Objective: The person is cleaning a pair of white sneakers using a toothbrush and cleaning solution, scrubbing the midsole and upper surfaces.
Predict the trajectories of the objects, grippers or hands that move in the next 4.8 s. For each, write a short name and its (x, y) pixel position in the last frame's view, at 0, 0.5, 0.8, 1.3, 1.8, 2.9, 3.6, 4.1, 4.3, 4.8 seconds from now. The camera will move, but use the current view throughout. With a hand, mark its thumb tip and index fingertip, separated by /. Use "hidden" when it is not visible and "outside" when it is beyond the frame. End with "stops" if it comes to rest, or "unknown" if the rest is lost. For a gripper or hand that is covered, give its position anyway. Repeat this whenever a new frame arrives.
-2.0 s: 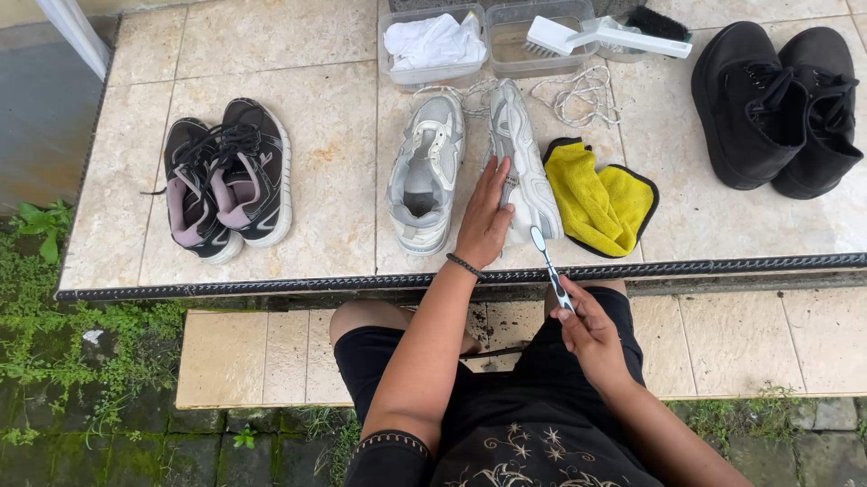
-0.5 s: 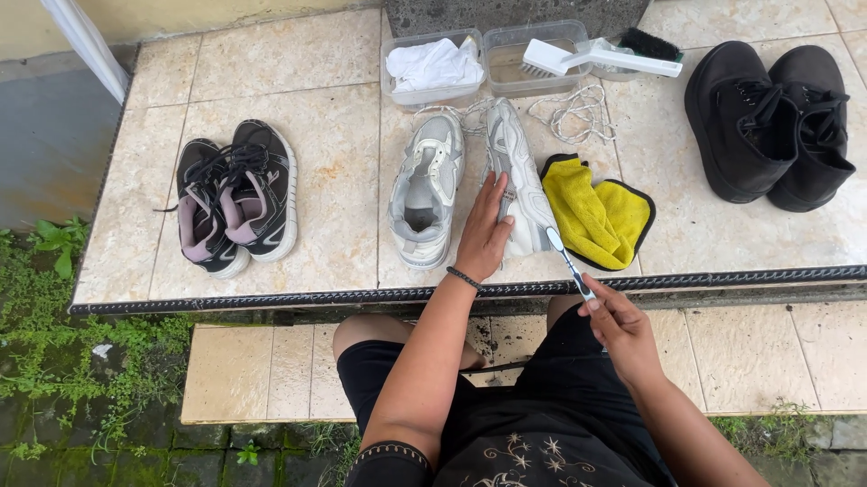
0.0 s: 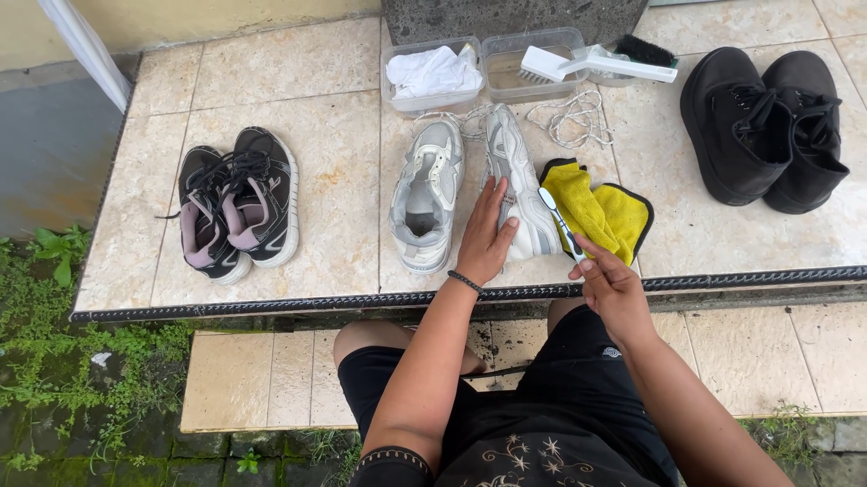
blue and white toothbrush: (565, 229) (564, 260) (556, 248) (559, 247) (574, 269) (569, 204) (555, 195) (610, 211) (615, 150) (603, 129)
yellow and grey cloth: (599, 215) (599, 215) (599, 215) (599, 215) (599, 215) (599, 215) (599, 215) (599, 215) (599, 215) (584, 226)
left hand: (514, 220)/(503, 179) (514, 219)/(503, 179) (514, 218)/(503, 178) (515, 218)/(504, 178) (515, 218)/(504, 178) (515, 217)/(504, 178) (513, 219)/(502, 180) (514, 218)/(502, 178) (541, 250)/(502, 178) (549, 263)/(501, 177)
right hand: (585, 263)/(579, 236) (585, 292)/(579, 265) (578, 279)/(572, 253) (586, 278)/(579, 252) (604, 303)/(596, 276) (596, 233)/(587, 209) (587, 222)/(573, 199) (605, 246)/(604, 229) (599, 184)/(601, 192) (589, 182)/(596, 181)

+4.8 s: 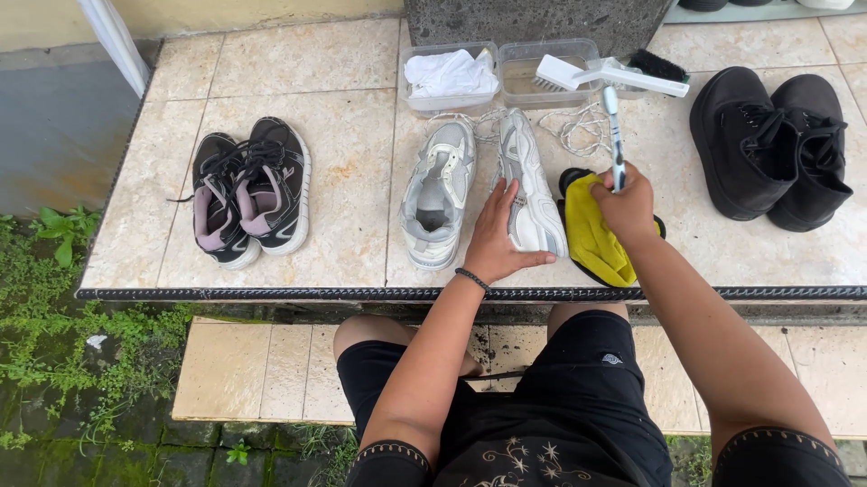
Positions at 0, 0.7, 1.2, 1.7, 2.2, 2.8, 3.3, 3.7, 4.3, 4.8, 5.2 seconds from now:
blue and white toothbrush: (615, 139) (516, 90) (540, 65) (489, 89) (493, 82) (485, 82) (488, 78) (493, 75) (489, 81) (496, 91) (508, 145)
yellow and grey cloth: (596, 230) (557, 186) (552, 172) (540, 174) (541, 174) (538, 162) (540, 161) (541, 161) (534, 164) (549, 184) (578, 205)
right hand: (598, 191)/(605, 191) (510, 137)/(522, 117) (537, 106)/(535, 96) (505, 123)/(503, 115) (503, 123)/(502, 114) (498, 120)/(505, 113) (492, 124)/(496, 116) (494, 123)/(497, 115) (493, 127)/(498, 120) (511, 129)/(508, 119) (528, 170)/(519, 159)

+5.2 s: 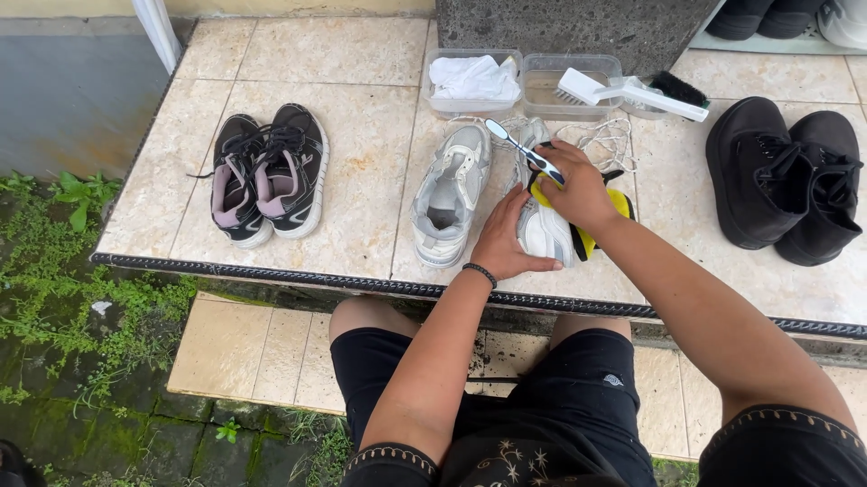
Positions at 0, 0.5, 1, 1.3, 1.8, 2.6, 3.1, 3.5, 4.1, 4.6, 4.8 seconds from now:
blue and white toothbrush: (526, 152) (520, 144) (532, 210) (544, 159) (558, 241) (567, 237) (566, 240) (578, 236) (666, 179) (687, 196) (688, 198)
white and grey sneaker: (542, 200) (542, 199) (535, 183) (539, 196) (540, 188) (537, 187) (538, 186) (537, 186) (549, 182) stops
yellow and grey cloth: (591, 214) (584, 207) (575, 243) (579, 237) (602, 235) (613, 229) (610, 232) (608, 233) (616, 238) (623, 239) (618, 231)
left hand: (559, 272)/(528, 191) (559, 267)/(523, 188) (558, 269)/(523, 187) (559, 268)/(523, 187) (550, 271)/(525, 185) (548, 268)/(533, 190) (546, 263)/(531, 191) (549, 262)/(528, 190) (544, 256)/(537, 196) (553, 256)/(550, 195) (562, 255)/(506, 195)
right hand: (543, 178)/(535, 166) (534, 163)/(537, 149) (552, 227)/(554, 217) (548, 194)/(549, 179) (562, 259)/(563, 245) (556, 257)/(563, 240) (553, 261)/(578, 245) (561, 262)/(584, 248) (621, 221)/(635, 209) (652, 228)/(667, 202) (638, 228)/(648, 209)

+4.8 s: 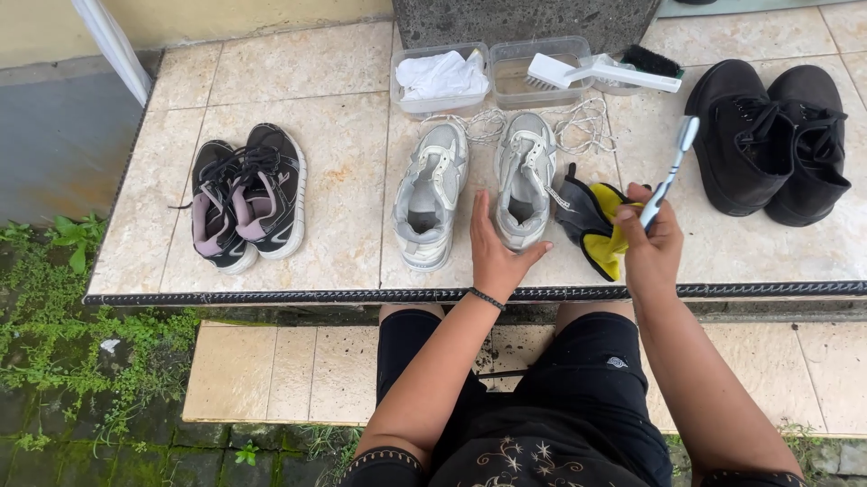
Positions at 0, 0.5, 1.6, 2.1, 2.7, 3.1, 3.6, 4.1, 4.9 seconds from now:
blue and white toothbrush: (669, 173) (634, 179) (633, 183) (624, 178) (590, 171) stops
white and grey sneaker: (524, 179) (509, 168) (528, 182) (523, 179) stops
left hand: (549, 245)/(485, 191) (509, 233)/(531, 203) (547, 261)/(544, 232) (542, 258)/(539, 228) (540, 258)/(534, 234) (540, 256)/(533, 230) (542, 256)/(533, 228) (543, 255)/(534, 230) (539, 256)/(522, 235)
right hand: (623, 210)/(630, 189) (607, 215)/(605, 197) (605, 217)/(605, 199) (590, 218)/(587, 214) (535, 212)/(563, 215) (535, 209)/(558, 212) (536, 208)/(559, 212) (536, 207)/(559, 212) (526, 211)/(559, 215)

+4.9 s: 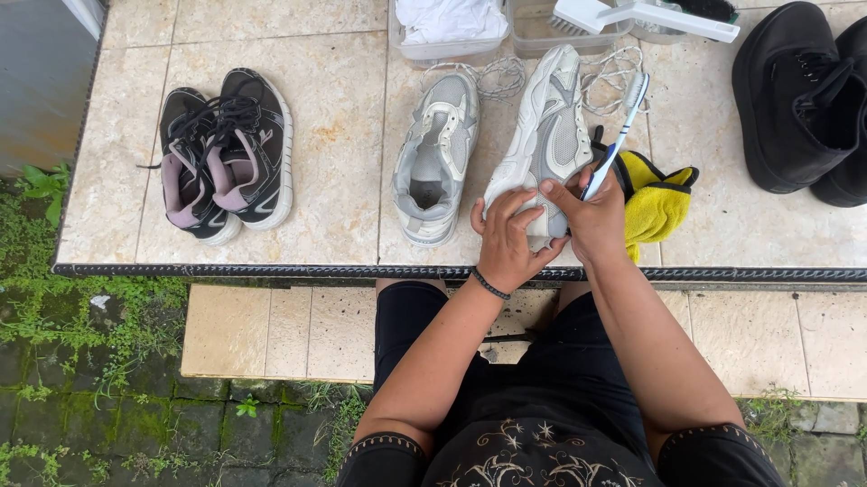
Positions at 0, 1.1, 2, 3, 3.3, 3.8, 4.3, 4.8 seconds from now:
blue and white toothbrush: (616, 139) (570, 101) (567, 111) (555, 21) outside (582, 40) (586, 78) (602, 71)
left hand: (558, 234)/(542, 212) (564, 231)/(544, 194) (561, 227)/(539, 192) (560, 229)/(540, 196) (560, 229)/(541, 195) (560, 230)/(542, 196) (560, 229)/(542, 195) (560, 234)/(551, 201)
right hand: (545, 181)/(582, 187) (599, 123)/(596, 100) (593, 137)/(588, 118) (585, 37)/(578, 30) (607, 37)/(602, 22) (601, 75)/(599, 61) (620, 113)/(606, 90) (634, 102)/(618, 78)

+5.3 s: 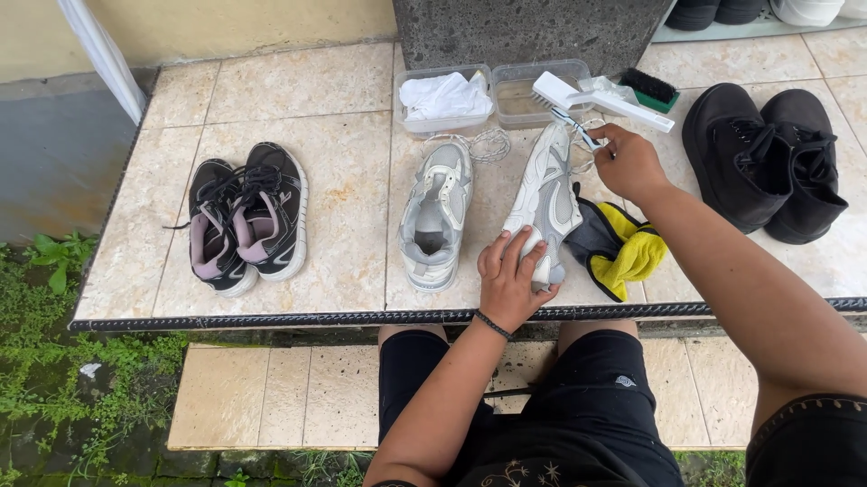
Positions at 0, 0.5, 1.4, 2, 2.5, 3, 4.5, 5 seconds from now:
blue and white toothbrush: (577, 130) (577, 136) (557, 165) (577, 153) (575, 150) (579, 140) (566, 152) (561, 184)
right hand: (601, 155)/(591, 139) (593, 158)/(588, 139) (576, 199)/(569, 177) (591, 181)/(587, 163) (586, 178)/(585, 161) (605, 165)/(597, 145) (581, 181)/(579, 162) (567, 219)/(568, 194)

